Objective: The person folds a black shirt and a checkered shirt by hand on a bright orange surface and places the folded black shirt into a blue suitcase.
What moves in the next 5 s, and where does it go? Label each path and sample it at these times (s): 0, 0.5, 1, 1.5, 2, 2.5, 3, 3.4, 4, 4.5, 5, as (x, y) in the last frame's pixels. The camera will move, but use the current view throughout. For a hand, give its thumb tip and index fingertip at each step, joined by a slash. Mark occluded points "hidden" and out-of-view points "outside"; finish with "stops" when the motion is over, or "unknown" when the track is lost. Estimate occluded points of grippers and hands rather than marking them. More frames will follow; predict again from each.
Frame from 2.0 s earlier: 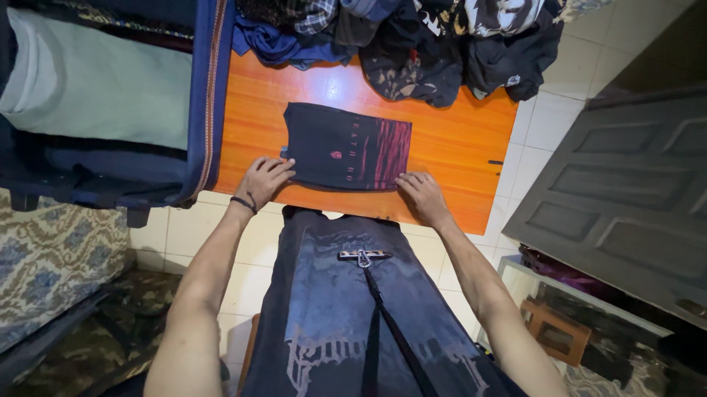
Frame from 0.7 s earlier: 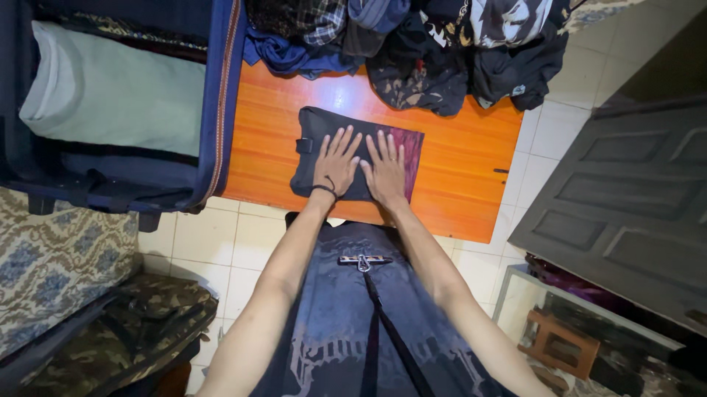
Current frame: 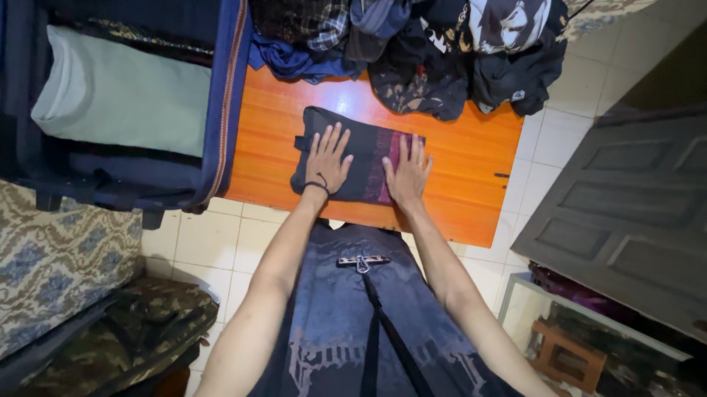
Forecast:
black T-shirt with red print: (360, 159) (358, 155) (360, 156) (355, 164) (355, 155) (359, 148) (362, 152) (362, 152) (362, 152) (360, 148) (382, 160)
left hand: (350, 156)/(346, 128) (364, 149)/(385, 128) (360, 174)/(350, 147) (350, 157)/(340, 130) (352, 129)/(343, 100) (350, 140)/(343, 112) (349, 171)/(342, 143) (344, 179)/(342, 153) (345, 175)/(337, 145) (358, 173)/(346, 146) (378, 125)/(371, 88)
right hand: (386, 160)/(402, 137) (387, 192)/(396, 184) (359, 174)/(374, 149) (363, 150)/(384, 126) (375, 128)/(402, 109) (366, 149)/(382, 127) (374, 172)/(394, 150) (355, 182)/(372, 159) (363, 175)/(384, 154) (367, 167)/(372, 139) (372, 194)/(385, 169)

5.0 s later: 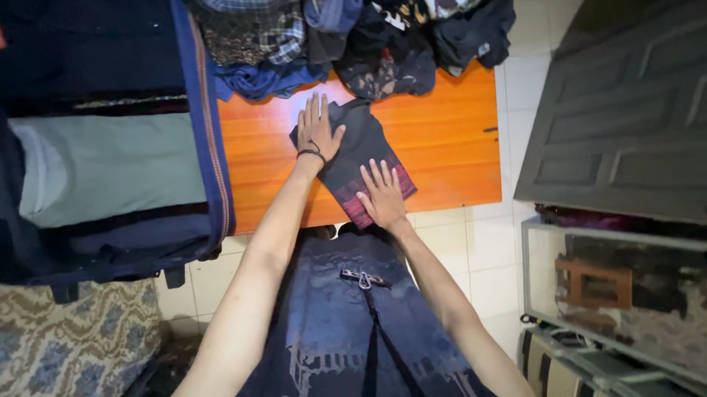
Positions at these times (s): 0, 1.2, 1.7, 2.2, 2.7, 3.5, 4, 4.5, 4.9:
black T-shirt with red print: (356, 161) (342, 160) (145, 209) (109, 197) (100, 193) (87, 191) (84, 184) (100, 187) (117, 184)
left hand: (342, 129)/(323, 96) (297, 159)/(278, 147) (76, 220)/(48, 209) (62, 195)/(36, 187) (93, 183)/(41, 163) (77, 183)/(24, 165) (100, 199)/(33, 167) (64, 182)/(21, 172) (72, 183)/(40, 183)
right hand: (359, 195)/(363, 168) (396, 152)/(400, 147) (253, 179)/(259, 172) (177, 186)/(177, 170) (132, 204)/(137, 160) (125, 206)/(126, 163) (122, 204)/(144, 155) (147, 187)/(185, 149) (155, 180)/(204, 164)

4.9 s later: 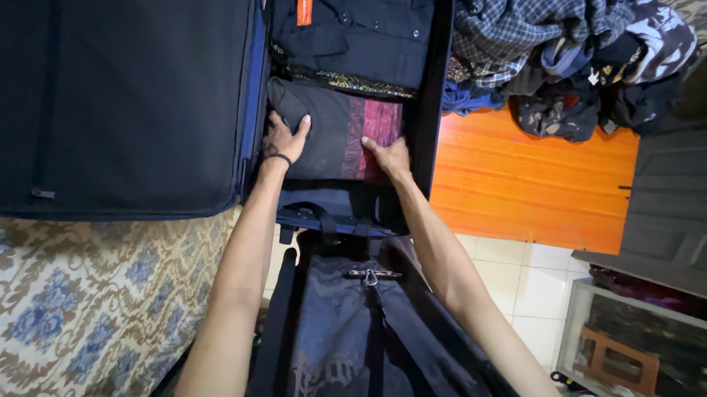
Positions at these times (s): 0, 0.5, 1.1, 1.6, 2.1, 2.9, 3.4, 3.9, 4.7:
black T-shirt with red print: (336, 132) (339, 132) (346, 135) (338, 129) (340, 121) (348, 115) stops
dark gray checkered shirt: (508, 24) (508, 24) (508, 24) (508, 24) (508, 24) (508, 24) (508, 24) outside outside
left hand: (309, 119)/(270, 109) (316, 120)/(274, 110) (339, 114)/(316, 73) (374, 101)/(356, 76) (372, 94)/(360, 75) (564, 59)/(570, 53) outside outside outside
right hand: (365, 140)/(398, 140) (370, 146)/(385, 150) (375, 149)/(413, 120) (391, 130)/(409, 106) (396, 128)/(405, 111) (559, 83)/(562, 77) (605, 87)/(607, 78) (620, 65)/(641, 37) outside

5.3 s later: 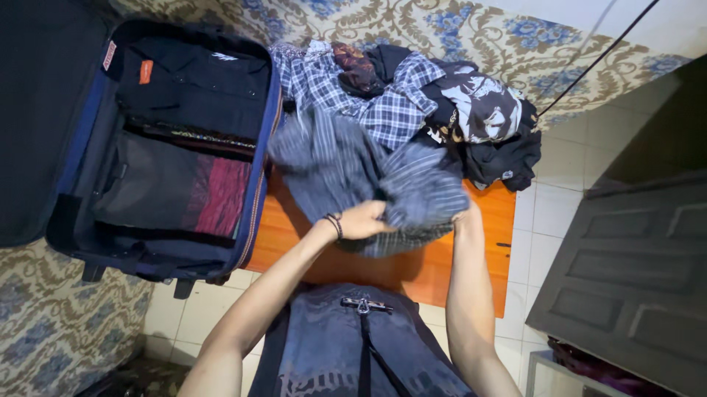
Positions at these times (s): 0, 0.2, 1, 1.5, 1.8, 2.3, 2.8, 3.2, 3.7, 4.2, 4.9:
dark gray checkered shirt: (370, 187) (359, 226) (353, 225) (353, 225) (353, 225) (353, 225) (351, 236) (363, 271) (358, 293) (360, 283) (374, 289)
blue and white plaid shirt: (359, 97) (359, 97) (355, 91) (338, 54) (337, 70) (338, 92) stops
left hand: (393, 226)/(392, 219) (369, 231)/(365, 224) (354, 128)/(352, 106) (335, 91)/(331, 64) (336, 107)/(330, 80) (318, 133)/(313, 113) (310, 216)/(288, 203) (347, 247)/(341, 233) (346, 281)/(355, 246) (349, 259)/(352, 244) (318, 220)/(314, 213)
right hand: (444, 172)/(423, 162) (403, 210)/(407, 190) (371, 128)/(381, 113) (345, 97)/(359, 60) (346, 119)/(358, 68) (364, 166)/(379, 140) (372, 234)/(384, 221) (362, 255)/(369, 213) (387, 272)/(395, 248) (404, 272)/(400, 266) (440, 288)/(448, 280)

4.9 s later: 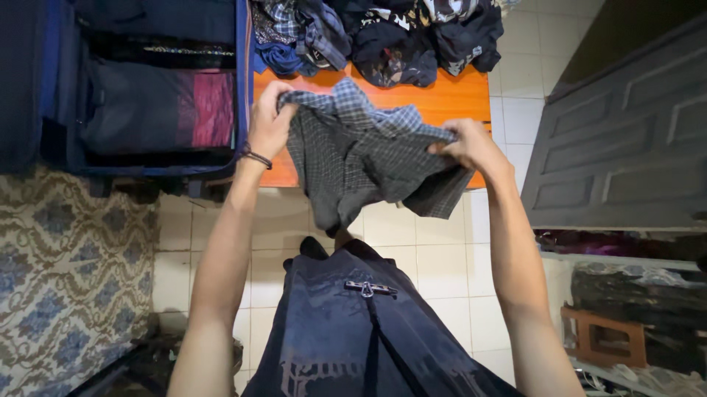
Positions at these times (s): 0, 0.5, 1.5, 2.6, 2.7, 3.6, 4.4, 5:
dark gray checkered shirt: (370, 152) (378, 154) (395, 165) (373, 129) (373, 126) (375, 146) (376, 159) (380, 156)
left hand: (297, 101)/(292, 95) (281, 107)/(283, 100) (288, 141)/(290, 140) (293, 88)/(283, 76) (305, 97)/(293, 76) (361, 159)/(353, 137) (394, 189)/(396, 166) (396, 178)/(406, 169)
right hand: (434, 150)/(441, 141) (492, 120)/(491, 113) (509, 166)/(511, 163) (443, 101)/(454, 92) (424, 115)/(437, 100) (420, 173)/(440, 159) (447, 181)/(445, 184) (425, 188)/(428, 187)

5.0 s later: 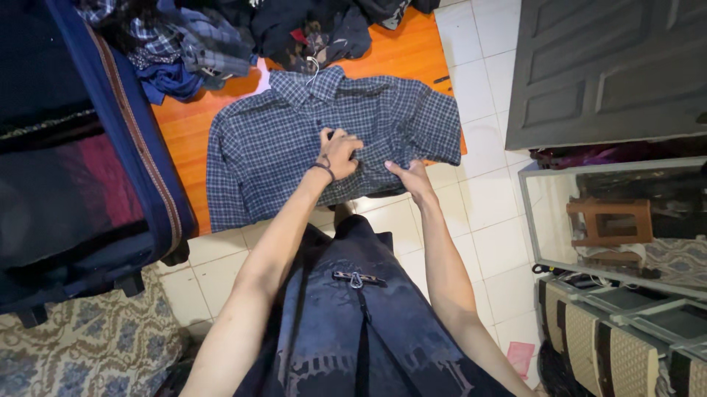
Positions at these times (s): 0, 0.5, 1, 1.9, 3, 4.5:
dark gray checkered shirt: (326, 146) (329, 145) (330, 144) (327, 138) (331, 137) (334, 130)
left hand: (352, 162)/(361, 149) (359, 172)/(357, 158) (375, 161)/(371, 142) (364, 148)/(360, 140) (367, 110)/(360, 78) (378, 108)/(362, 80)
right hand: (388, 164)/(393, 158) (386, 156)/(391, 154) (386, 156)/(389, 148) (398, 158)/(408, 155) (478, 100)/(494, 93) (516, 70)/(544, 59)

